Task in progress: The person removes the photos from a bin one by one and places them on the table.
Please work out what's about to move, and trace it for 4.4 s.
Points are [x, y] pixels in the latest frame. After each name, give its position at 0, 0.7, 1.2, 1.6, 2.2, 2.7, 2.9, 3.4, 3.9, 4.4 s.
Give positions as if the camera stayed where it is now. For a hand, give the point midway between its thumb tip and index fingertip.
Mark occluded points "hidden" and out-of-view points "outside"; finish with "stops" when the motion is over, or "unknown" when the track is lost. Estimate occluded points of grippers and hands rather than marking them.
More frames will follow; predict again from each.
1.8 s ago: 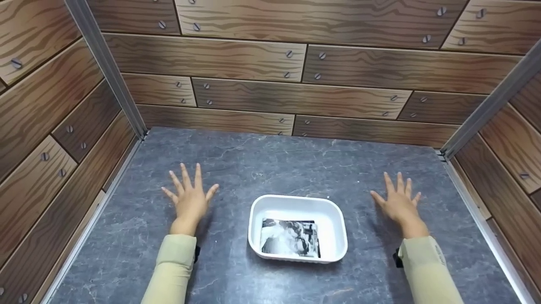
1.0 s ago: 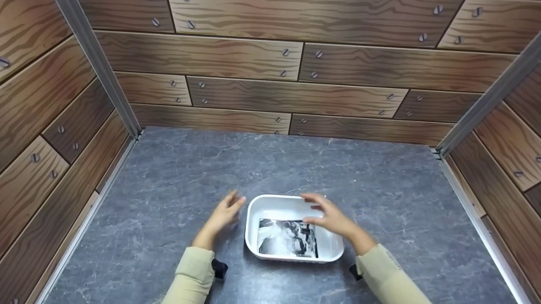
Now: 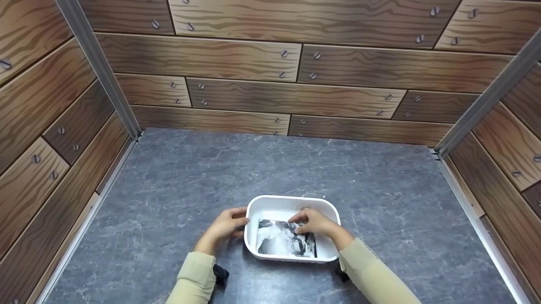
black-and-white photo of people: [287, 238] [287, 237] [284, 219] [334, 166] [340, 178] stops
right hand: [300, 229] [300, 227] [309, 208] [355, 175] [354, 185] [359, 187] [361, 183] [314, 203] [301, 223] [301, 228]

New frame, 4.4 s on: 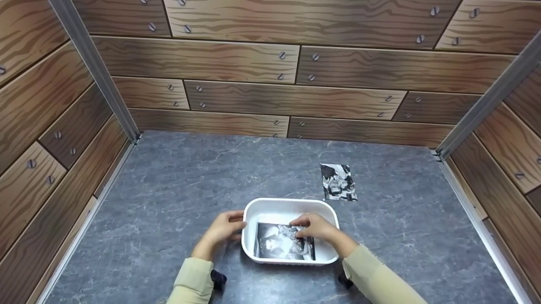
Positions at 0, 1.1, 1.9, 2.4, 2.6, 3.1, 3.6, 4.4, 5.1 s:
black-and-white photo of woman in a dress: [286, 241] [324, 177] [374, 184] stops
black-and-white photo of a scene: hidden [285, 241] [285, 241] [285, 241] [285, 241] [285, 241] [285, 241] [285, 241] [299, 211]
right hand: [300, 232] [349, 185] [392, 195] [392, 196] [394, 191] [325, 198] [300, 228] [300, 231] [322, 206]

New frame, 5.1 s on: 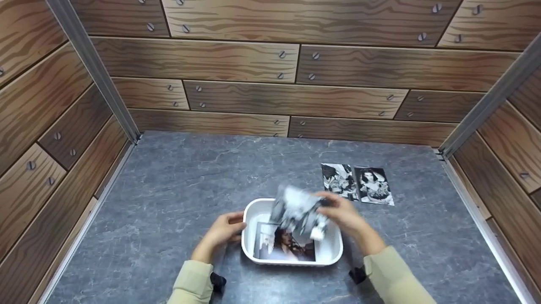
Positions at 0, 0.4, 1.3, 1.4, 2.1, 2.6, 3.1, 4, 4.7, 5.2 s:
black-and-white photo of a scene: [299, 212] [369, 175] [412, 191] stops
right hand: [322, 206] [390, 181] [429, 201] [429, 202] [431, 199] [371, 177] [299, 232] [302, 236] [306, 228] [308, 225]

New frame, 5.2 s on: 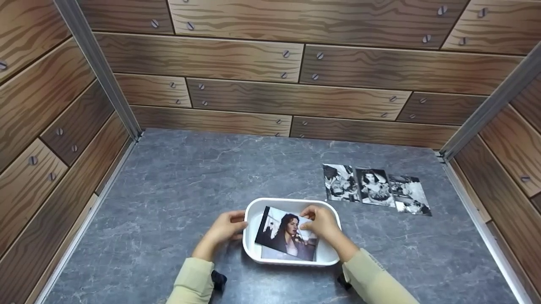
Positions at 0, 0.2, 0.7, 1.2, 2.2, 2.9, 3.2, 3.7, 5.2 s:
color photo of dark-haired woman with bright background: [287, 233] [287, 233] [307, 202] [321, 206] [348, 215] stops
dark photo with yellow figure: [273, 254] [273, 254] [273, 254] [273, 254] [273, 254] [273, 254] [283, 233] [285, 231] [385, 219]
right hand: [309, 225] [307, 224] [332, 205] unknown

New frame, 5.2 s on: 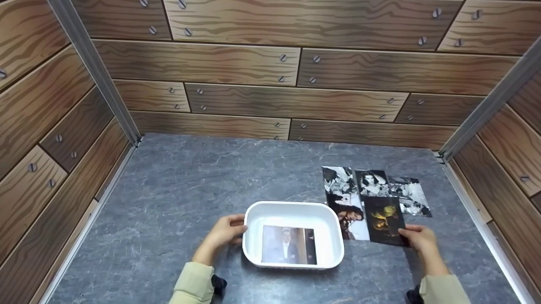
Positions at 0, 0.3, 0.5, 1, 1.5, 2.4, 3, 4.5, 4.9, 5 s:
color photo of man in a suit: [289, 245] [289, 245] [289, 245] [289, 245] [289, 247] [289, 246] [286, 238] hidden [418, 225] [418, 225]
right hand: [403, 232] [403, 217] [379, 202] [303, 227] [302, 239] [301, 235] [303, 228] unknown

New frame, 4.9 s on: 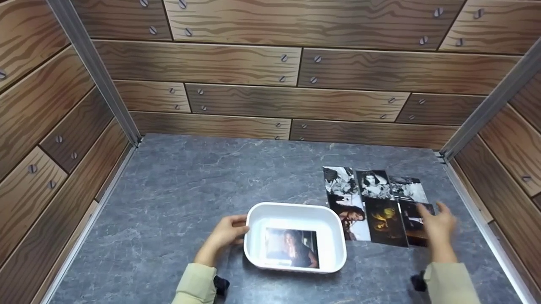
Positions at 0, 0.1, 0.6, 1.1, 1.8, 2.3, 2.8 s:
color photo of long-haired woman indoors: [292, 247] [292, 247] [292, 247] [292, 247] [297, 248] [356, 204] hidden
right hand: [424, 202] [408, 196] [303, 228] [303, 238] [310, 233] [375, 205] unknown

